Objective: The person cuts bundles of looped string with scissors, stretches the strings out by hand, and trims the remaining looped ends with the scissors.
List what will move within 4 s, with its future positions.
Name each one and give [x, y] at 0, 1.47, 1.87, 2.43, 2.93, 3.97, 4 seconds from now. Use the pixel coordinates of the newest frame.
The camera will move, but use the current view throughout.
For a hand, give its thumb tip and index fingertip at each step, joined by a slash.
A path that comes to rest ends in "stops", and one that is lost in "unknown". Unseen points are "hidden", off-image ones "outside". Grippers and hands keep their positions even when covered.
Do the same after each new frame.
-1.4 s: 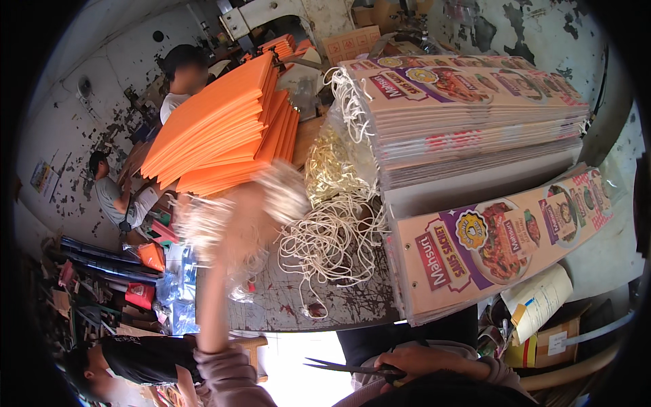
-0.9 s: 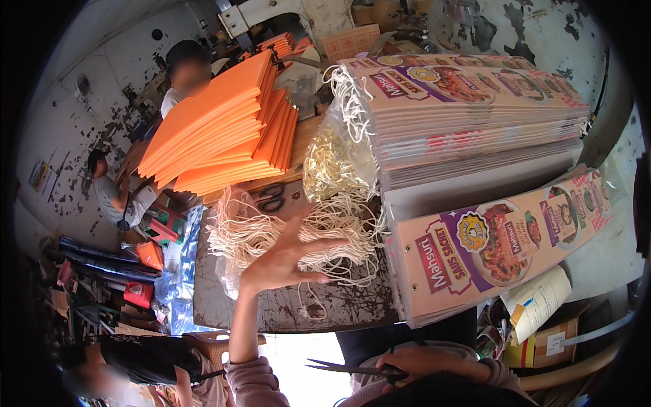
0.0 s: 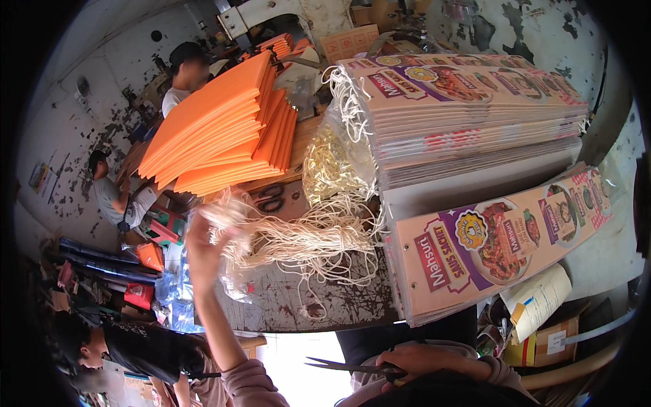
large scissors with black and yellow handles: [370, 369] [357, 372] [304, 348] [281, 355] [244, 337] [226, 313] [226, 313]
tied bundle of cream strings: [230, 222] [74, 292] [114, 287] [103, 282] [98, 287] stops
right hand: [388, 386]/[379, 365] [376, 387]/[361, 369] [313, 373]/[306, 370] [301, 373]/[286, 378] [253, 344]/[250, 362] [228, 308]/[230, 339] [229, 308]/[231, 339]

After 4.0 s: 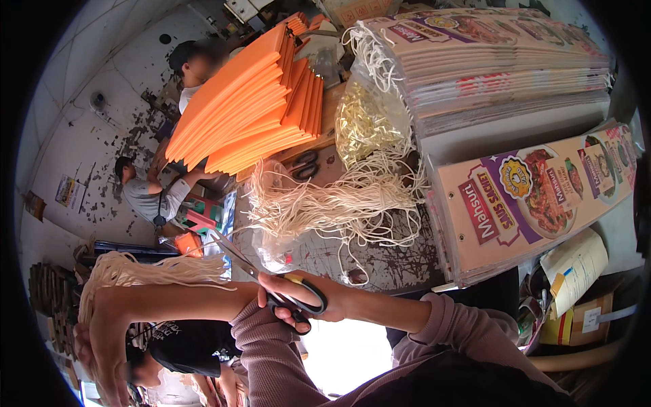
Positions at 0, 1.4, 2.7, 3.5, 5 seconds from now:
large scissors with black and yellow handles: [264, 280] [307, 273] [367, 271] [350, 287] [254, 239]
tied bundle of cream strings: [132, 270] [261, 245] [179, 256] [260, 254] [252, 203]
left hand: [86, 369]/[80, 356] [257, 229]/[262, 224] [143, 215]/[148, 195] [247, 210]/[248, 203] [262, 237]/[251, 240]
right hand: [267, 273]/[269, 308] [315, 295]/[319, 305] [360, 293]/[358, 291] [354, 317]/[358, 293] unknown

